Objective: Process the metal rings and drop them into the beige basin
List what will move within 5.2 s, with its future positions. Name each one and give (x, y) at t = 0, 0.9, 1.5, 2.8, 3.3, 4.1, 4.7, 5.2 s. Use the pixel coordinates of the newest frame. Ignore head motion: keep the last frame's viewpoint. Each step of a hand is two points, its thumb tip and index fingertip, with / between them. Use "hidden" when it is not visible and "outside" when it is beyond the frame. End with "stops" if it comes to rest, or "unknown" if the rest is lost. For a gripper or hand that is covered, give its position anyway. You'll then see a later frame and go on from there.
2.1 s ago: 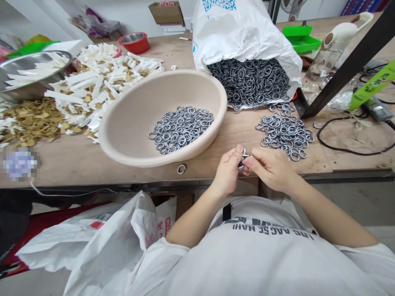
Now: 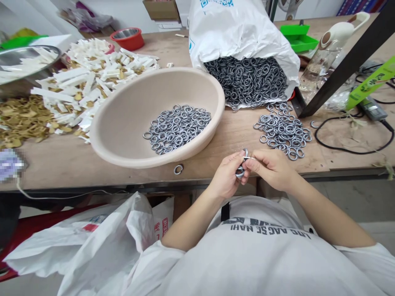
small knife with white handle: (249, 158) (256, 142) (249, 159) (249, 151) (247, 160) (256, 140) (257, 151) (250, 165)
left hand: (246, 150)/(244, 165) (246, 148)/(248, 162) (241, 147)/(243, 170) (241, 149)/(246, 160) (241, 149)/(243, 161) (237, 147)/(246, 155) (248, 153)/(249, 165) (246, 154)/(246, 169)
right hand: (244, 162)/(247, 173) (245, 147)/(246, 153) (246, 165)/(256, 169) (242, 157)/(239, 152) (244, 165)/(252, 173) (247, 141)/(248, 150) (246, 156)/(247, 154) (248, 165)/(259, 173)

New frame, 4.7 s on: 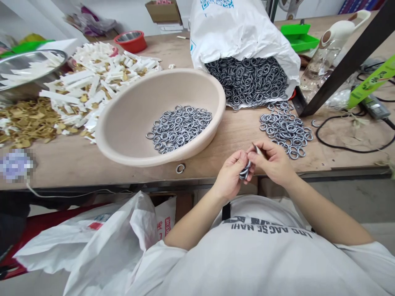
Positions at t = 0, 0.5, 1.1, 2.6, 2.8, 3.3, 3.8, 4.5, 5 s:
small knife with white handle: (257, 150) (250, 163) (263, 124) (250, 160) (247, 162) (261, 130) (256, 121) (263, 140) (260, 140)
bunch of metal rings: (244, 170) (242, 169) (236, 161) (239, 162) (240, 163) (229, 159) hidden hidden hidden
metal ring: hidden hidden (255, 124) (255, 124) (255, 124) (255, 124) (253, 135) (251, 151) (257, 161)
left hand: (248, 152)/(249, 164) (246, 153)/(246, 167) (236, 144)/(242, 151) (241, 149)/(244, 158) (243, 149)/(245, 159) (239, 149)/(241, 161) (184, 112)/(181, 106) (254, 144)/(249, 161) (258, 155)/(252, 173)
right hand: (247, 154)/(248, 153) (248, 164)/(260, 171) (256, 127)/(262, 130) (253, 158)/(253, 162) (250, 164)/(251, 167) (263, 126)/(263, 135) (252, 126)/(256, 128) (260, 143)/(258, 152) (260, 140)/(267, 153)

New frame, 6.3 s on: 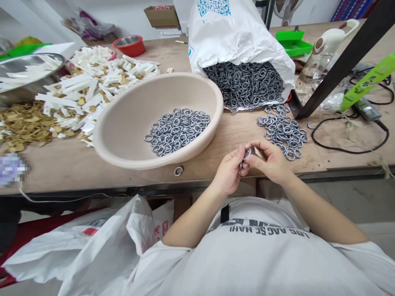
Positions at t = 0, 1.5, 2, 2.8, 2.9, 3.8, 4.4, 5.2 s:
small knife with white handle: (255, 150) (261, 119) (260, 145) (247, 153) (245, 155) (249, 127) (254, 151) (253, 139)
bunch of metal rings: (244, 158) (229, 156) (240, 153) (240, 154) (240, 154) (233, 157) (240, 166) (248, 170)
metal ring: hidden (250, 127) (250, 127) (250, 127) (250, 127) (242, 131) (244, 152) hidden
left hand: (244, 145)/(247, 159) (233, 140)/(235, 145) (241, 139)/(242, 153) (239, 141)/(241, 158) (239, 140)/(240, 157) (233, 140)/(238, 148) (241, 147)/(243, 161) (247, 154)/(246, 171)
right hand: (246, 154)/(245, 149) (253, 126)/(253, 123) (245, 149)/(246, 140) (245, 155)/(249, 162) (245, 159)/(252, 166) (239, 133)/(241, 131) (242, 156)/(246, 151) (252, 139)/(258, 151)

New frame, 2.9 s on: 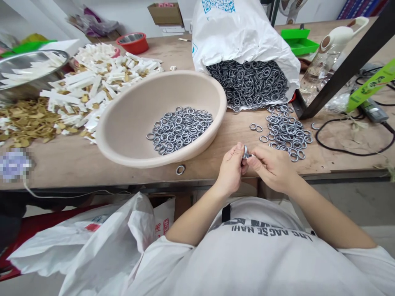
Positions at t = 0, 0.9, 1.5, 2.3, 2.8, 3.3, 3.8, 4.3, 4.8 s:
small knife with white handle: (249, 155) (252, 127) (258, 151) (257, 140) (260, 122) (258, 121) (260, 145) (250, 155) (261, 135)
bunch of metal rings: (244, 155) (236, 157) (244, 166) (251, 171) (234, 158) (234, 159) (245, 157) (243, 161) (240, 163)
metal ring: (253, 127) (246, 131) (249, 152) hidden hidden hidden hidden hidden hidden
metal ring: (259, 128) (259, 128) (259, 128) (259, 128) (255, 134) (251, 140) (246, 147) (247, 152) hidden
left hand: (243, 140)/(244, 157) (237, 141)/(242, 148) (245, 148)/(246, 162) (251, 155)/(249, 172) (235, 145)/(242, 146) (235, 137)/(239, 150) (246, 145)/(248, 159) (246, 147)/(243, 161) (243, 150)/(249, 149)
right hand: (249, 160)/(255, 167) (242, 133)/(244, 131) (246, 156)/(250, 151) (256, 139)/(261, 151) (253, 127)/(259, 129) (251, 127)/(259, 125) (247, 143)/(249, 145) (248, 161)/(258, 169) (259, 139)/(263, 136)

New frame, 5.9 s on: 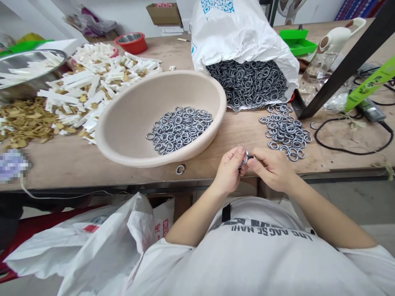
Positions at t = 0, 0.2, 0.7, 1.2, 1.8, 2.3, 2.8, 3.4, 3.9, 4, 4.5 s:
small knife with white handle: (251, 157) (260, 133) (269, 130) (264, 132) (260, 144) (249, 150) (248, 153) (244, 152) (246, 139) (253, 145) (253, 146)
bunch of metal rings: (243, 161) (245, 166) (230, 159) (239, 150) (245, 163) (241, 164) (242, 165) (234, 176) (220, 173) (233, 169) (241, 167)
metal ring: hidden hidden hidden (255, 139) (252, 144) (246, 147) (247, 149) hidden hidden hidden hidden
metal ring: hidden hidden hidden hidden (221, 153) (221, 153) (221, 153) (221, 153) (233, 143) (238, 145) (239, 153)
left hand: (245, 146)/(244, 160) (245, 152)/(245, 167) (229, 137)/(235, 146) (251, 141)/(250, 145) (253, 145)/(249, 155) (247, 143)/(246, 156) (249, 146)/(246, 157) (240, 162)/(239, 175) (221, 155)/(225, 161) (230, 150)/(233, 155) (239, 143)/(240, 158)
right hand: (247, 163)/(253, 171) (258, 136)/(262, 146) (264, 134)/(268, 129) (257, 134)/(258, 127) (249, 146)/(249, 139) (251, 153)/(251, 157) (250, 156)/(249, 163) (233, 156)/(240, 159) (231, 147)/(239, 147) (235, 149)/(244, 150) (241, 148)/(243, 147)

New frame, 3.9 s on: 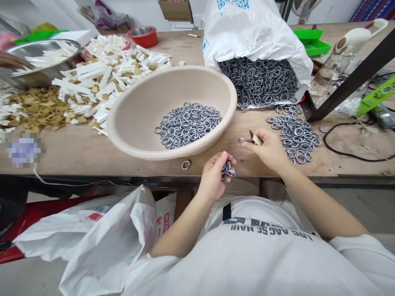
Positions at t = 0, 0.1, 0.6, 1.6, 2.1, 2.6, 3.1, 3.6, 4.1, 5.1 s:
small knife with white handle: (255, 138) (262, 145) (263, 146) (273, 115) (278, 116) (278, 142) (269, 145) (279, 132) (268, 147) (294, 130)
bunch of metal rings: (227, 170) (241, 167) (249, 165) (240, 153) hidden hidden hidden hidden hidden hidden
metal ring: (242, 141) (247, 143) (249, 151) hidden hidden hidden hidden hidden hidden hidden
metal ring: hidden hidden hidden hidden (270, 122) (261, 144) (258, 148) (264, 155) (256, 157) (252, 150)
left hand: (230, 153)/(233, 158) (239, 148)/(241, 153) (249, 142)/(249, 156) (241, 130)/(239, 148) (198, 110)/(193, 112) (261, 140)/(259, 148) (258, 141)/(255, 154) (265, 147)/(259, 160) (259, 142)/(256, 159) (254, 146)/(257, 154)
right hand: (239, 145)/(247, 146) (244, 147)/(253, 149) (251, 146)/(252, 146) (267, 119)/(275, 118) (269, 120)/(271, 124) (265, 143)/(267, 148) (266, 148)/(264, 155) (275, 138)/(276, 152) (257, 150)/(257, 141) (283, 131)/(290, 138)

